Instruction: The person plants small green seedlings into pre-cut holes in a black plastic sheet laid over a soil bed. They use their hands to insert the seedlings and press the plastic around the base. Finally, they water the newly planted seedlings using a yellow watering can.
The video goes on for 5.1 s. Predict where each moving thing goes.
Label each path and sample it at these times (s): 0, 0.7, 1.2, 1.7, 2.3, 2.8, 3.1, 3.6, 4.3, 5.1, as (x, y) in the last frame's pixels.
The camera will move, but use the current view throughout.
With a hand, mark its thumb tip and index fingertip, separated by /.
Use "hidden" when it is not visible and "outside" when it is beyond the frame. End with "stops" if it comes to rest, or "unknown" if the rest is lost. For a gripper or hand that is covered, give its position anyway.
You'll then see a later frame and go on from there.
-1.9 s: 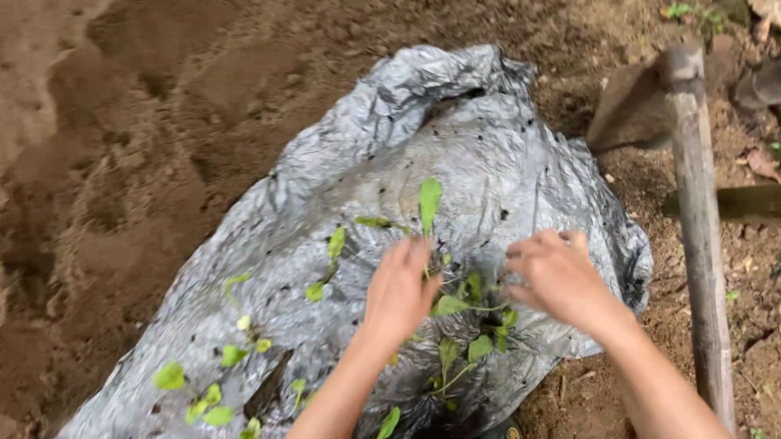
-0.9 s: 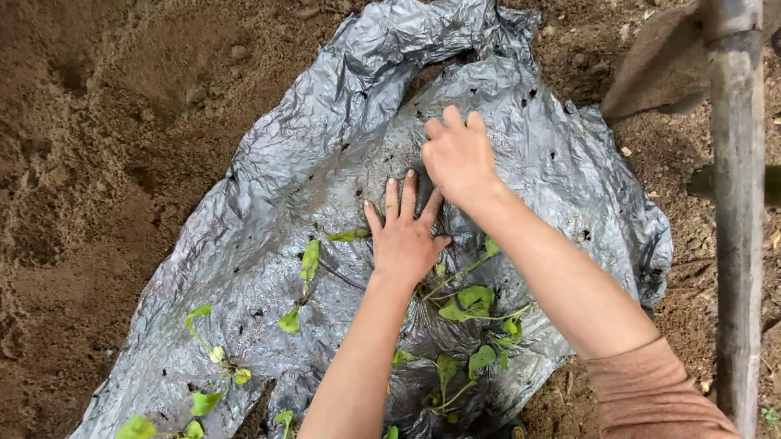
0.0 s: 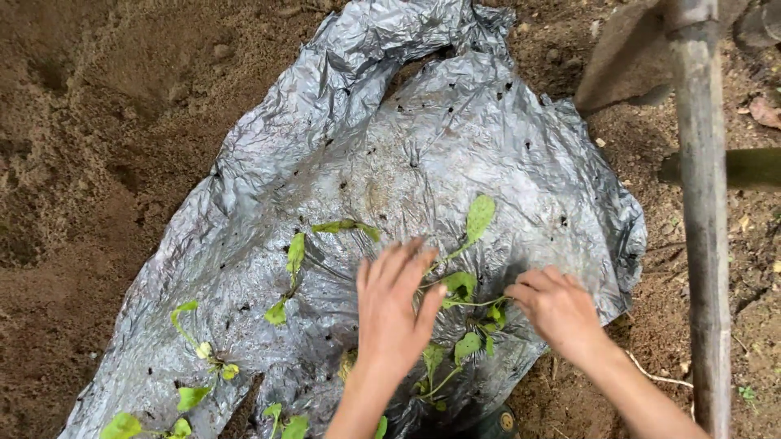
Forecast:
green seedling with broad leaves: (476, 302) (479, 299) (461, 299) (484, 306) (479, 329) (524, 150) (485, 148) (488, 146) (479, 140) (475, 127)
left hand: (439, 285)/(436, 252) (481, 348)/(480, 318) (493, 339)/(493, 321) (474, 339)/(481, 331) (463, 327)/(472, 323) (463, 278)/(453, 240) (451, 270)/(440, 229) (457, 285)/(450, 244) (455, 287)/(448, 250) (459, 297)/(451, 256)
right hand: (517, 296)/(510, 288) (520, 294)/(515, 280) (498, 340)/(502, 322) (485, 351)/(474, 329) (482, 341)/(478, 318) (446, 158)/(440, 158) (421, 159)/(421, 161) (424, 159)/(428, 168) (422, 160)/(424, 166) (424, 167)/(430, 171)

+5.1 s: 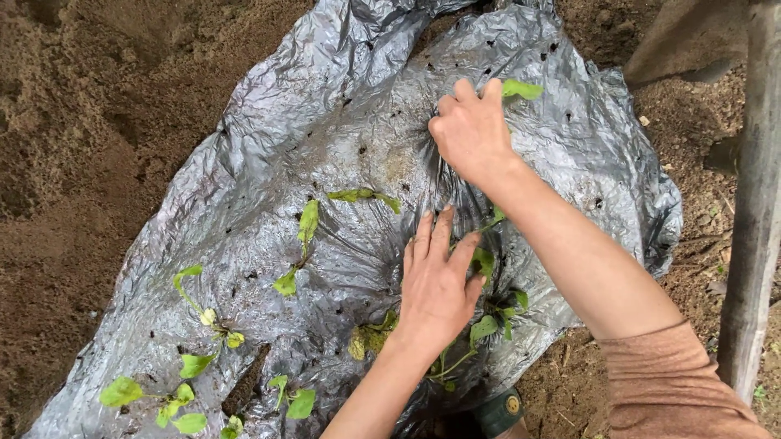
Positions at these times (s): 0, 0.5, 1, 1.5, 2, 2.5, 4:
green seedling with broad leaves: (509, 94) (513, 96) (493, 101) stops
left hand: (479, 279)/(473, 235) (425, 328)/(417, 276) outside outside outside outside outside
right hand: (446, 137)/(453, 142) (449, 130)/(449, 129) (506, 207)/(517, 174) (318, 348)/(282, 324) outside outside outside

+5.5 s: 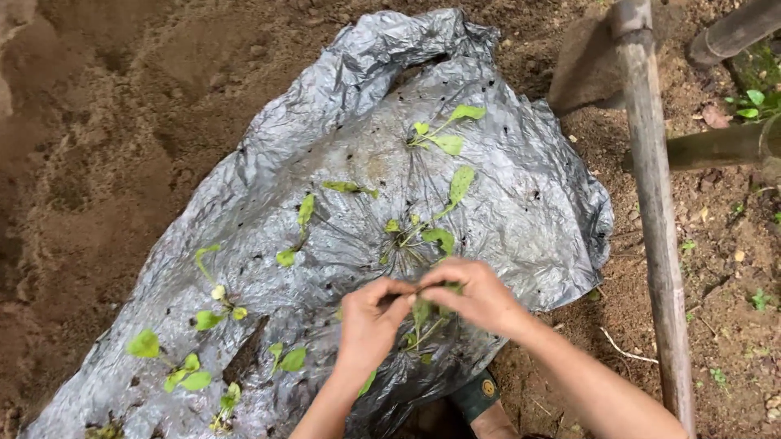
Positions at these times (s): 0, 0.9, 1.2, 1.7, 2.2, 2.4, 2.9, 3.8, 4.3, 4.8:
small green seedling with narrow leaves: (426, 299) (507, 185) (525, 159) (469, 173) hidden hidden hidden hidden hidden hidden
left hand: (412, 296)/(417, 291) (465, 256)/(460, 215) (462, 254)/(457, 216) (462, 278)/(463, 239) outside outside outside outside outside outside
right hand: (425, 292)/(419, 290) (477, 184)/(477, 182) (474, 172)/(472, 176) (474, 174)/(471, 174) (468, 178)/(466, 173) (412, 206)/(400, 186) (301, 411)/(262, 400) (361, 405)/(334, 386) (365, 410)/(337, 391) (363, 413)/(337, 390)

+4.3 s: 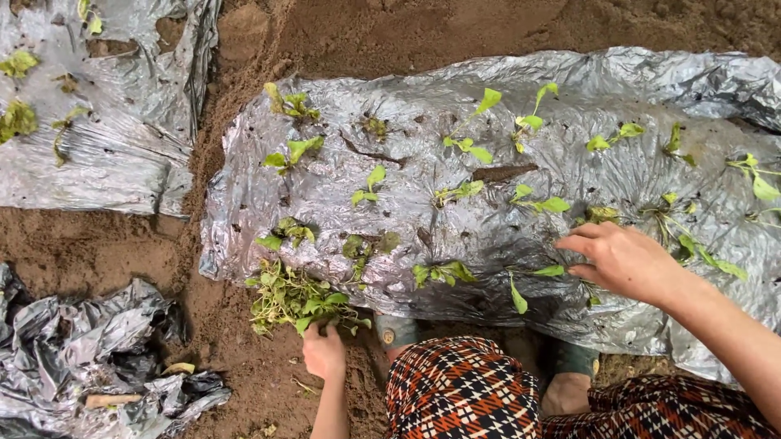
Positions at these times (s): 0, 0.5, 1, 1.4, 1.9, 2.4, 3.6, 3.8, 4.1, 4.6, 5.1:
small green leafy seedling: hidden hidden (312, 304) (328, 282) (584, 190) (690, 216) (616, 232) (632, 229) (666, 232) (702, 328) (658, 330)
left hand: (328, 326)/(324, 328) (319, 326)/(313, 322) (328, 310)/(328, 312) (341, 297)/(345, 302) (557, 213)/(551, 215) (663, 207)/(658, 194) (643, 254)/(642, 244) (647, 244)/(653, 237) (674, 237)/(680, 226) (723, 320)/(714, 320) (684, 311)/(679, 306)
right hand: (571, 274)/(558, 246) (571, 274)/(558, 245) (577, 277)/(564, 247) (562, 279)/(547, 258) (580, 241)/(590, 233) (662, 236)/(670, 234) (634, 261)/(630, 252) (647, 252)/(642, 242) (659, 247)/(663, 237) (763, 292)/(762, 288) (701, 292)/(706, 287)

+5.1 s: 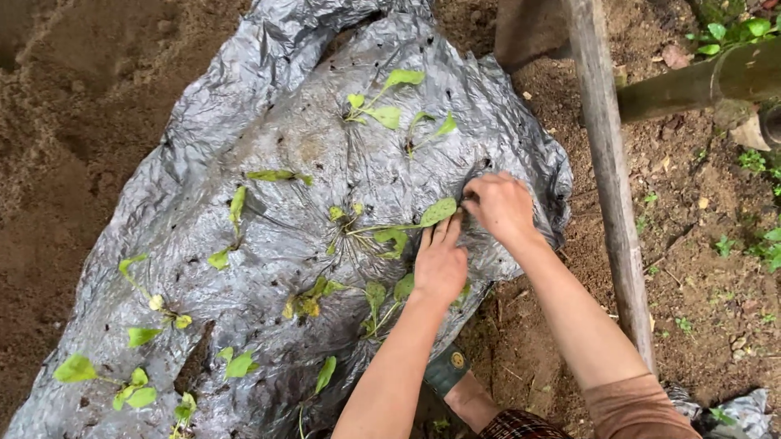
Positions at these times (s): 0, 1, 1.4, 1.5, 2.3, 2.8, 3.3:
small green leafy seedling: (461, 293) (478, 263) (461, 275) (458, 275) (498, 210) hidden hidden
left hand: (462, 255)/(460, 247) (470, 263)/(469, 260) (450, 267)/(449, 260) (452, 270)/(451, 262) (460, 278)/(475, 246) (458, 280)/(471, 253) (460, 279)/(471, 256)
right hand: (470, 205)/(469, 196) (466, 218)/(462, 215) (468, 264)/(457, 254) (466, 267)/(455, 257) (501, 219)/(502, 213) (468, 201)/(476, 203) (473, 209)/(473, 205)

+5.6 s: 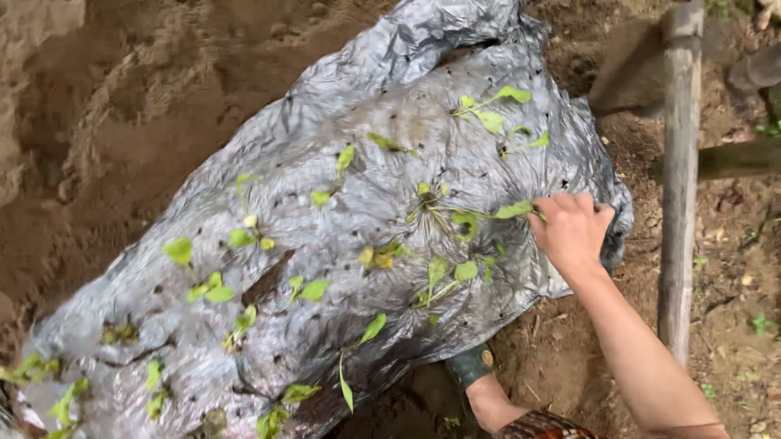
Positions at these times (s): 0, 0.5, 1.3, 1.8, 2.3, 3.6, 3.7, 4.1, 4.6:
right hand: (532, 218)/(537, 209) (391, 273)/(397, 274) (402, 362)/(375, 342) (384, 347)/(362, 327) (379, 346)/(358, 322) (386, 343)/(365, 315) stops

